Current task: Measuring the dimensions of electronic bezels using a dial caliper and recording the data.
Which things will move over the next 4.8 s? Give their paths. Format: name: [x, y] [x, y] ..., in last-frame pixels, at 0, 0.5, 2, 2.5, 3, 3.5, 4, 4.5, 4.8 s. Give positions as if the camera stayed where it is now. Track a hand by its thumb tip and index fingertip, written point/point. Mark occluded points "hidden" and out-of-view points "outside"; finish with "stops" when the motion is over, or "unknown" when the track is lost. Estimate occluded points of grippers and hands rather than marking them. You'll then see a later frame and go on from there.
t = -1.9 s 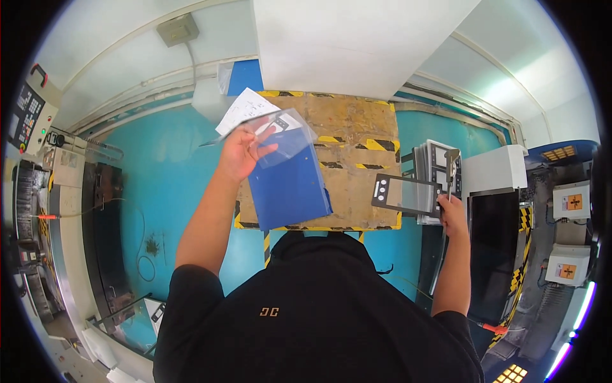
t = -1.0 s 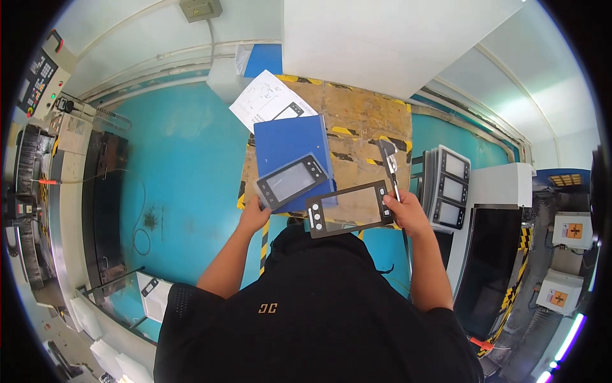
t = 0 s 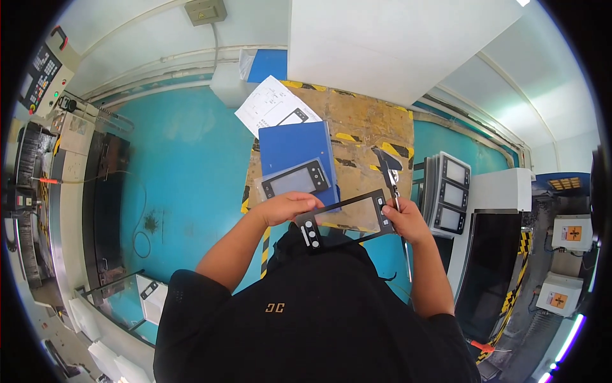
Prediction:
black-framed clear bezel panel: [346, 220] [311, 196] [324, 189] [320, 188] [318, 189] stops
steel dial caliper: [394, 180] [397, 200] [371, 189] [370, 196] [365, 195] stops
left hand: [313, 204]/[322, 207] [281, 205]/[290, 200] [290, 198]/[299, 192] [291, 198]/[295, 191] [289, 196]/[292, 190] [291, 200]/[294, 194] stops
right hand: [383, 206]/[385, 210] [395, 211]/[394, 223] [372, 202]/[379, 183] [375, 208]/[379, 190] [368, 209]/[376, 187] stops

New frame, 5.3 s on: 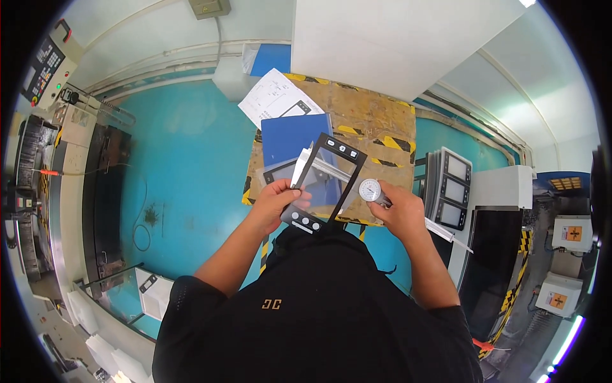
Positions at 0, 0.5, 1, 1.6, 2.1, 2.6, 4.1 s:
black-framed clear bezel panel: [323, 184] [323, 185] [322, 185] [322, 184] [329, 186] [311, 187] [319, 196]
steel dial caliper: [370, 190] [368, 191] [369, 190] [367, 190] [374, 191] [406, 194] [379, 201]
right hand: [373, 204]/[379, 183] [370, 203]/[378, 183] [370, 203]/[379, 185] [369, 203]/[379, 185] [376, 205]/[382, 187] [404, 207]/[409, 202] [383, 212]/[389, 198]

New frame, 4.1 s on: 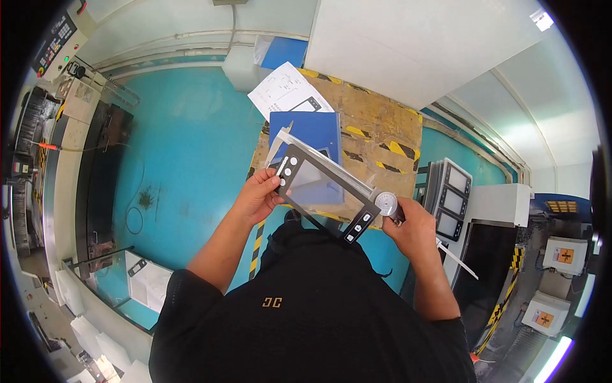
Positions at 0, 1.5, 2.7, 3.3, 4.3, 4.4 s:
black-framed clear bezel panel: [325, 193] [314, 181] [314, 181] [312, 183] stops
left hand: [277, 176]/[280, 174] [269, 164]/[269, 163] [269, 165]/[269, 164] [269, 167]/[268, 166] stops

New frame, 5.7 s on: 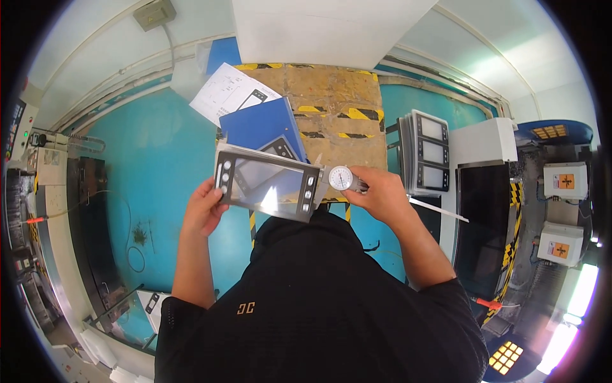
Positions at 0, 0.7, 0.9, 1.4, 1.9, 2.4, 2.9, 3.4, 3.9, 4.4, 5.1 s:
black-framed clear bezel panel: [267, 184] [270, 145] [283, 144] [284, 166] [323, 148] [354, 185] [350, 188] [332, 172] [311, 150] [387, 120] [324, 184]
steel dial caliper: [341, 178] [289, 207] [311, 196] [350, 113] [351, 119] stops
clear plastic sheet with two bezels: [265, 162] [265, 162] [265, 162] [265, 162] [265, 162] [267, 164] [270, 159] [277, 168] [295, 192] [294, 198] [252, 146]
left hand: [218, 188]/[220, 181] [263, 181]/[263, 178] [265, 175]/[266, 173] [273, 195]/[276, 191] [307, 184]/[310, 182] [249, 171]/[242, 154] [266, 183]/[260, 148] [267, 172]/[285, 159] [276, 205]/[321, 183] [263, 176]/[304, 162] [250, 154]/[246, 143]
right hand: [347, 192]/[350, 172] [299, 219]/[302, 208] [313, 205]/[313, 194] [345, 121]/[354, 116] [336, 155]/[325, 152] [368, 185]/[357, 184] [361, 186]/[352, 187] [349, 167]/[335, 169] [338, 140]/[323, 156] [389, 100]/[378, 122] [333, 173]/[331, 184]

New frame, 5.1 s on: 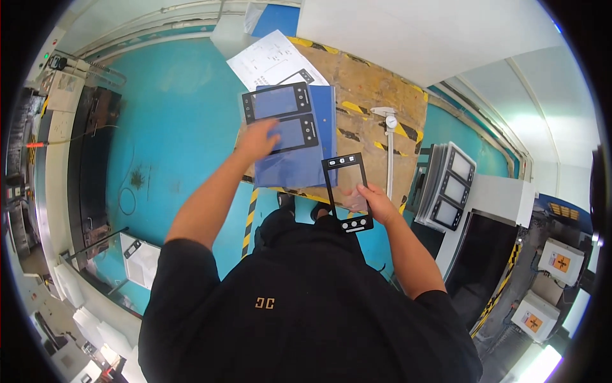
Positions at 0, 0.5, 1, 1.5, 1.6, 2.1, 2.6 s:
black-framed clear bezel panel: [347, 191] [320, 181] [292, 184] [289, 172] [288, 171] [290, 170] [298, 167]
left hand: [280, 135]/[279, 122] [285, 177]/[295, 187] [260, 184]/[261, 188] [260, 173]/[257, 179] [260, 173]/[256, 179] [261, 173]/[252, 178] [298, 169]/[297, 146]
right hand: [360, 184]/[354, 193] [331, 184]/[333, 188] [324, 176]/[327, 171] [318, 166]/[323, 163] [318, 166]/[323, 164] [318, 167]/[328, 162] [306, 188]/[316, 162]

